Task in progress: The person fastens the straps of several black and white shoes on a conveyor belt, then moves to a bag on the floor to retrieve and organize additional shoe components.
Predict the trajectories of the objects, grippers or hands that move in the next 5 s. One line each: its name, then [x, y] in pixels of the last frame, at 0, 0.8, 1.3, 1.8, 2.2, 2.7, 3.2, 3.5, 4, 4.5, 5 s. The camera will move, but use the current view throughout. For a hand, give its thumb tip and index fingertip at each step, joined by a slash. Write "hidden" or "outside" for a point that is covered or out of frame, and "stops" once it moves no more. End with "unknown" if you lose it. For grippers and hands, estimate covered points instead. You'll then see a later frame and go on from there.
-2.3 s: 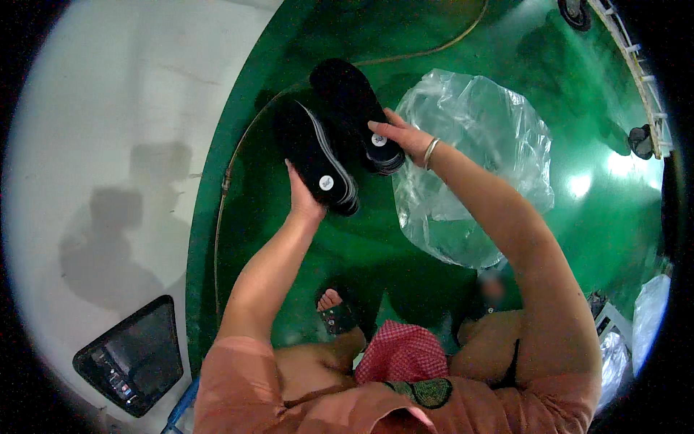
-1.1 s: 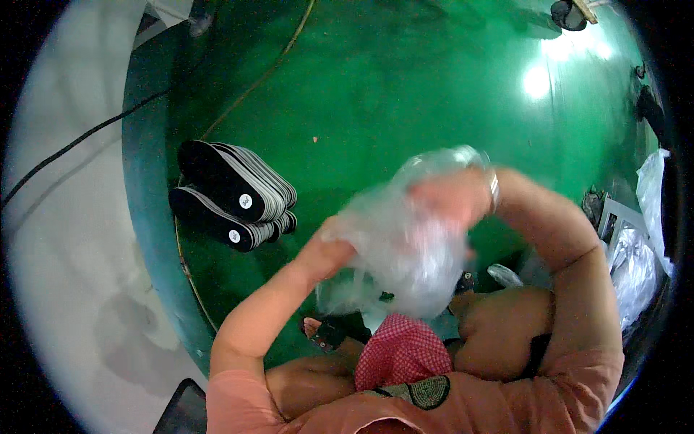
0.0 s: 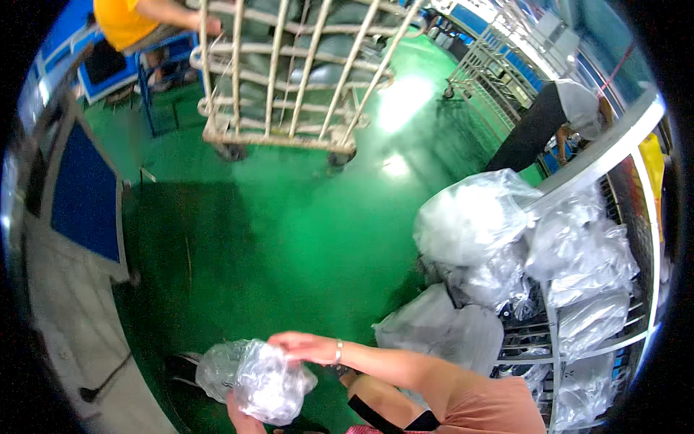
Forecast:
clear plastic bag: [258, 379] [454, 285] [519, 268] [484, 221] [457, 216] [484, 223] [465, 214] [465, 214] hidden hidden hidden
left hand: [235, 387]/[247, 374] [499, 230]/[477, 222] [529, 232]/[513, 242] [484, 198]/[483, 200] [527, 207]/[526, 211] [493, 207]/[481, 202] outside outside unknown
right hand: [288, 368]/[276, 347] [533, 261]/[520, 240] [532, 262]/[524, 255] [493, 232]/[491, 228] [461, 244]/[458, 246] [512, 249]/[511, 249] [507, 321]/[502, 318] [505, 348]/[499, 343] outside unknown

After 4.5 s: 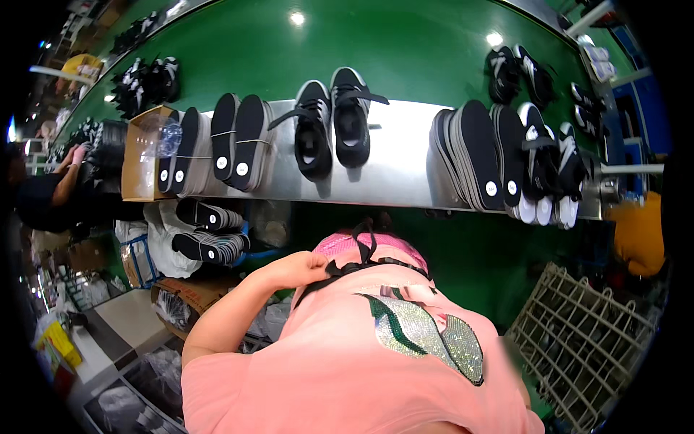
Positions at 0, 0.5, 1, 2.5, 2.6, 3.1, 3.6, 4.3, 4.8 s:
black and white strap sneaker: [312, 131] [312, 131] [312, 131] [329, 120] [329, 124] [330, 126] [332, 127] [332, 130] [326, 129]
black and white strap sneaker: [350, 117] [350, 117] [354, 117] [373, 110] stops
black insole with size sticker: hidden hidden hidden [331, 126] [333, 131] [336, 133] [332, 136] [325, 141] [325, 141]
left hand: [329, 278]/[329, 279] [178, 368]/[286, 339] [274, 137]/[275, 122] [332, 97]/[333, 103] [332, 96]/[332, 102] [328, 98]/[332, 106] [331, 98]/[331, 104] [333, 100]/[337, 106] [334, 95]/[338, 100]
right hand: [447, 321]/[447, 318] [358, 184]/[352, 155] [355, 167]/[354, 156] [342, 149]/[345, 140] [347, 158]/[354, 146] [348, 153]/[348, 151] [354, 157]/[355, 152] [341, 123]/[340, 131] [354, 122]/[351, 125]

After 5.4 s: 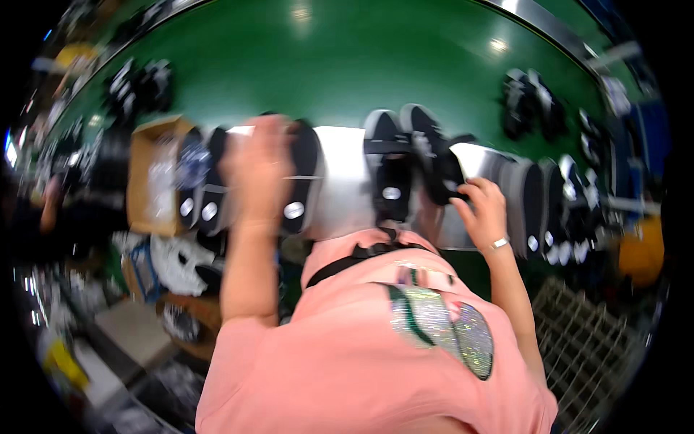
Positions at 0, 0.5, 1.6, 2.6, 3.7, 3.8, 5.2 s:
black and white strap sneaker: [433, 154] [456, 161] [449, 178] [440, 176] [441, 181] [442, 184] [431, 172]
black insole with size sticker: hidden hidden [488, 237] [447, 204] [448, 206] [452, 208] hidden
left hand: [270, 137]/[273, 130] [415, 155]/[418, 114] [454, 161]/[448, 147] [454, 162]/[449, 152] [454, 164]/[450, 155] [456, 168]/[452, 162] [328, 166]/[310, 130]
right hand: [454, 204]/[460, 189] [514, 193]/[519, 185] [478, 221]/[476, 229] [450, 205]/[449, 203] [443, 216]/[446, 212] [455, 185]/[447, 191] [420, 226]/[424, 212]

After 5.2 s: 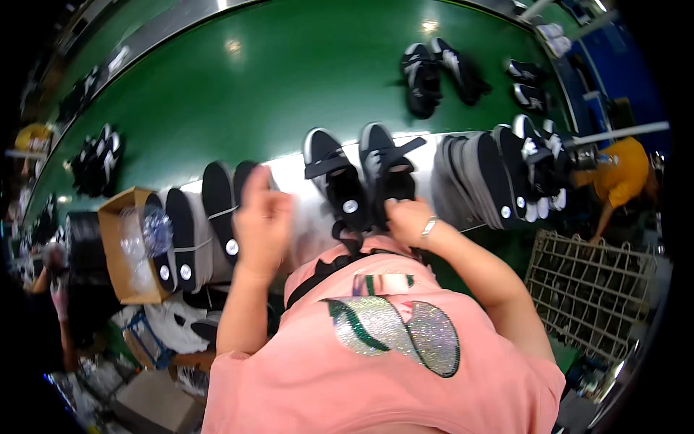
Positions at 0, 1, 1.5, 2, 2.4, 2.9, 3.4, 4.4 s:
black and white strap sneaker: [388, 174] [286, 100] stops
black and white strap sneaker: [421, 80] [423, 69] [397, 92] [373, 165] [375, 175] [365, 172] [369, 180] [362, 175]
black and white strap sneaker: [461, 71] [459, 65] [431, 91] [408, 162] stops
black insole with size sticker: hidden hidden hidden [501, 176] [500, 161] [374, 181] [384, 190] hidden
left hand: [281, 199]/[256, 169] [337, 168]/[330, 149] [362, 158]/[352, 146] [375, 195]/[362, 157] [380, 163]/[377, 153] [362, 150]/[370, 144] [367, 150]/[370, 147] [367, 148]/[366, 148]
right hand: [389, 230]/[390, 215] [445, 96]/[446, 89] [405, 118]/[413, 113] [447, 196]/[455, 180] [489, 183]/[503, 173] [383, 202]/[383, 196] [399, 220]/[401, 211] [383, 204]/[380, 198]

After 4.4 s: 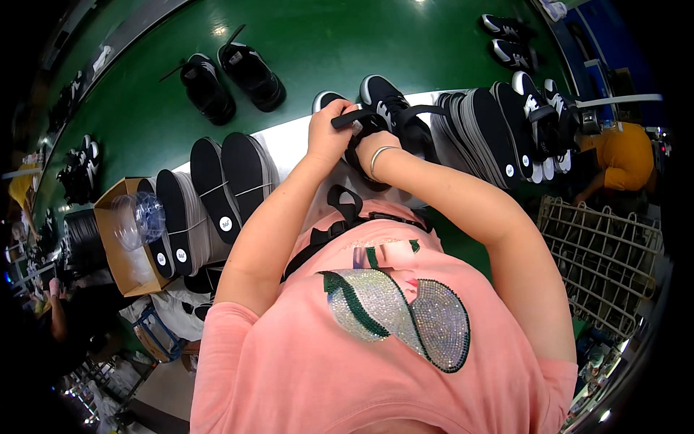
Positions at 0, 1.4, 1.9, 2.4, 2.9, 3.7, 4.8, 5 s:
black and white strap sneaker: [351, 139] [351, 147] [342, 144] [341, 140] [332, 134] stops
black and white strap sneaker: [398, 117] [398, 117] [398, 117] [398, 117] [405, 134] [405, 143] stops
black insole with size sticker: hidden hidden hidden [516, 124] [512, 115] [459, 194] hidden hidden
left hand: [353, 109]/[353, 110] [332, 101]/[338, 108] [233, 152]/[235, 137] [197, 155]/[183, 137] [409, 143]/[408, 110] [410, 123]/[404, 115] [410, 126]/[402, 120] [410, 127]/[402, 121]
right hand: [377, 168]/[373, 162] [393, 132]/[388, 141] [372, 190]/[366, 167] [354, 209]/[355, 187] [507, 132]/[517, 127] [453, 182]/[454, 189] [421, 168]/[420, 167] [422, 171]/[417, 167]

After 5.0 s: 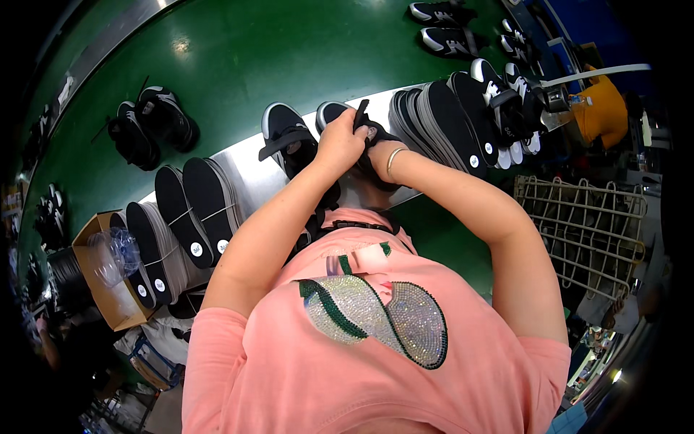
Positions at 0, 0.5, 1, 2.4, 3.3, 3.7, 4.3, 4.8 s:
black and white strap sneaker: [361, 142] [364, 151] [370, 161] [358, 132] [367, 137] [346, 114] [359, 137] [335, 130]
left hand: [366, 128]/[358, 123] [366, 136]/[358, 129] [365, 147]/[360, 137] [363, 114]/[354, 109] [361, 112]/[360, 116] [396, 119]/[387, 108] [93, 250]/[75, 250] [332, 159]/[312, 121]
right hand: [384, 170]/[380, 166] [393, 196]/[394, 192] [399, 197]/[398, 182] [379, 160]/[379, 158] [381, 126]/[380, 133] [405, 136]/[400, 138] [390, 180]/[383, 168] [348, 192]/[351, 173]

